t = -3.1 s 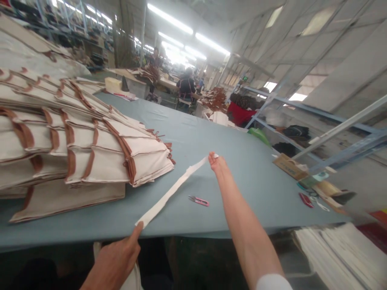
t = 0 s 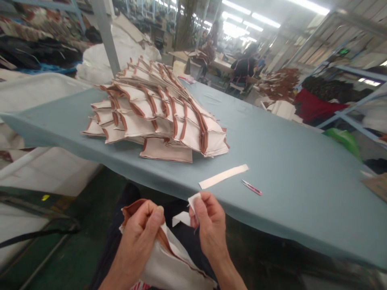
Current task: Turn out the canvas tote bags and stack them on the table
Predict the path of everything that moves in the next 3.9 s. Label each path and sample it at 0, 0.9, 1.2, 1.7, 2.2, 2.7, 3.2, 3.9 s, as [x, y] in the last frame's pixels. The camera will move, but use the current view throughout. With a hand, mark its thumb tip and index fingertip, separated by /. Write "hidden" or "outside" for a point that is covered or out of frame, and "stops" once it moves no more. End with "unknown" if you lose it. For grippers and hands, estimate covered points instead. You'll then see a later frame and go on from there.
cream canvas tote bag with brown trim: [166, 259] [156, 246] [165, 249] [159, 252] [160, 246] [160, 232] [166, 261] [169, 267]
white fabric strip: [184, 216] [182, 249] [193, 240] [187, 235] [188, 233] [188, 229] [191, 273] outside
left hand: [163, 205]/[158, 226] [161, 235]/[162, 250] [169, 222]/[167, 247] [167, 224]/[162, 248] [167, 222]/[166, 244] [170, 227]/[174, 236] [170, 238]/[167, 257] [170, 246]/[174, 265]
right hand: [193, 196]/[190, 209] [179, 234]/[178, 247] [176, 227]/[174, 234] [172, 225]/[170, 233] [171, 221]/[171, 228] [171, 223]/[176, 226] [175, 244]/[179, 246] [176, 246]/[166, 222]

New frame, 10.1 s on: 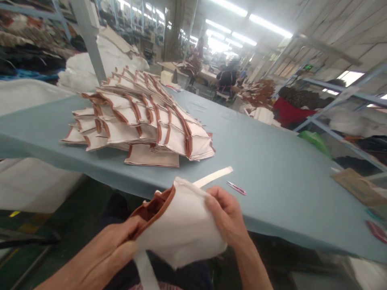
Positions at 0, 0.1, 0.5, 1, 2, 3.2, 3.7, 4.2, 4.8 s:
cream canvas tote bag with brown trim: [181, 226] [178, 226] [162, 239] [162, 260] [163, 266] [158, 229] [175, 233] [173, 229] [184, 222]
right hand: [201, 195]/[204, 208] [198, 210]/[202, 223] [170, 240]/[176, 245] [147, 245]/[160, 237] [149, 236]/[159, 243] [160, 237]/[169, 230] [187, 198]/[191, 194] [196, 183]/[193, 189] [199, 181]/[195, 188]

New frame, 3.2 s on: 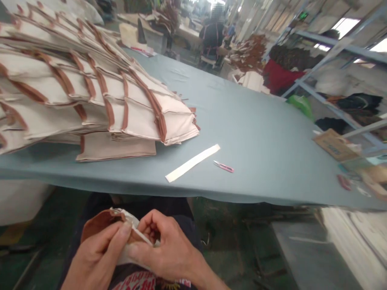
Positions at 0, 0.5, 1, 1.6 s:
cream canvas tote bag with brown trim: [130, 238] [155, 233] [153, 228] [167, 217]
right hand: [126, 254]/[139, 241] [167, 191]/[171, 186] [179, 171]/[176, 178] [181, 169]/[178, 177]

